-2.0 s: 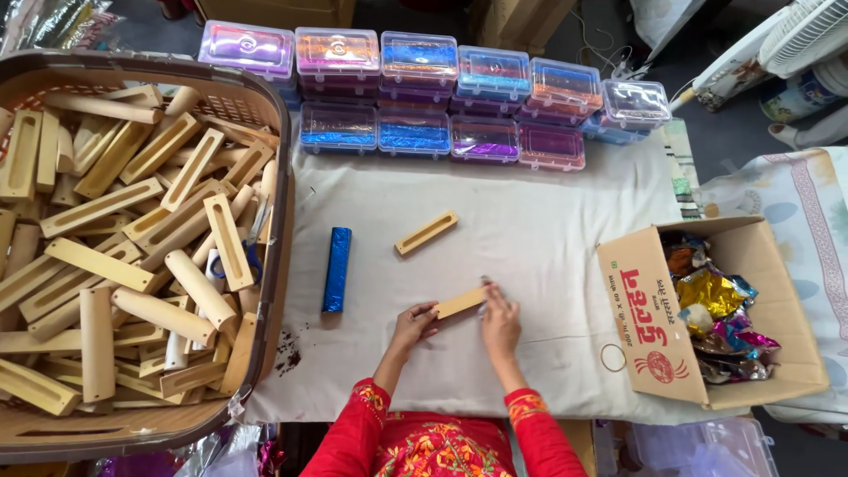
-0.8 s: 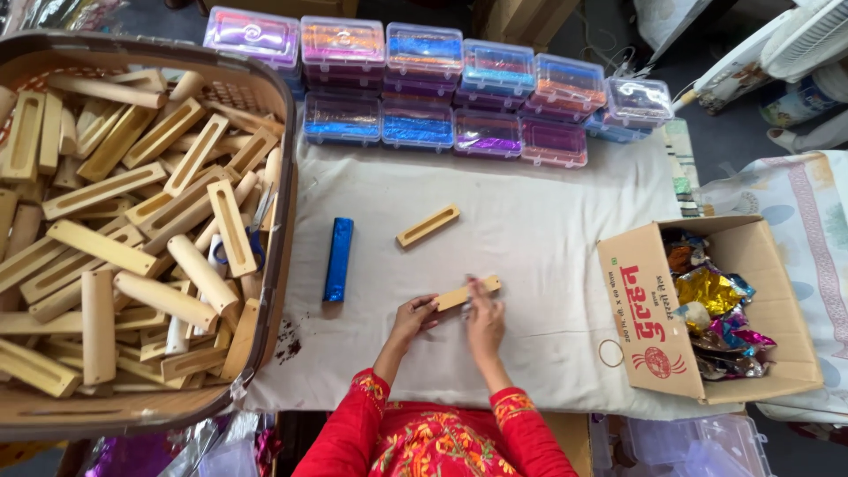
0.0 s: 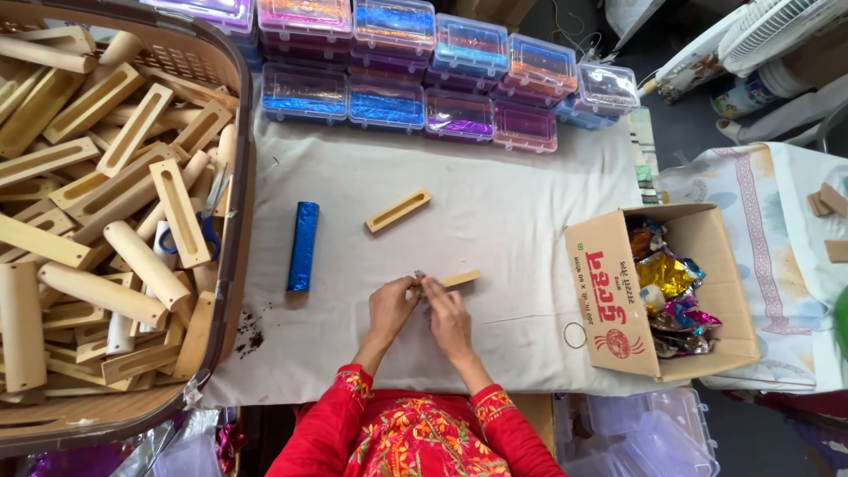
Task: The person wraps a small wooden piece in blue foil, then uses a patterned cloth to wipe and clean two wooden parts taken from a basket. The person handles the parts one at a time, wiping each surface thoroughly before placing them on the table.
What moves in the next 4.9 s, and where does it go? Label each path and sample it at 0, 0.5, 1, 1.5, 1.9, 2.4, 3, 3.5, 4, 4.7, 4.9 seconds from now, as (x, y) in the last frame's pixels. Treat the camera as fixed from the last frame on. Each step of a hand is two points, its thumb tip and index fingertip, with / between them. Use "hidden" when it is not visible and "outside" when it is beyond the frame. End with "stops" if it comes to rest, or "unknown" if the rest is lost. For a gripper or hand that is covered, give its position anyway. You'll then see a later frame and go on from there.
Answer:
small patterned cloth: (421, 281) (416, 283) (434, 282) (490, 283) (494, 296) (428, 287) (458, 279) (445, 281) (440, 286) (434, 280) (410, 285)
right hand: (439, 305)/(426, 279) (430, 305)/(420, 277) (443, 300)/(433, 276) (495, 290)/(496, 271) (491, 311)/(494, 292) (433, 307)/(436, 289) (457, 284)/(458, 276) (449, 287)/(449, 277) (445, 289)/(445, 283) (439, 292)/(435, 273) (427, 308)/(418, 283)

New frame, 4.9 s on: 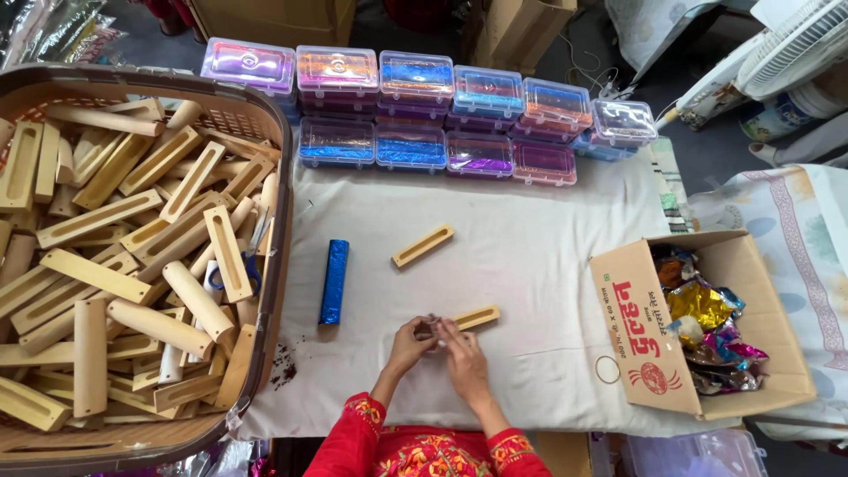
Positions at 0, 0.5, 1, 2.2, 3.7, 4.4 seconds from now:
small patterned cloth: (432, 323) (435, 320) (434, 321) (451, 318) (435, 318) (466, 319)
right hand: (450, 346)/(440, 321) (452, 347)/(441, 320) (446, 344)/(438, 320) (469, 339)/(454, 312) (445, 345)/(437, 320) (473, 325)/(467, 316)

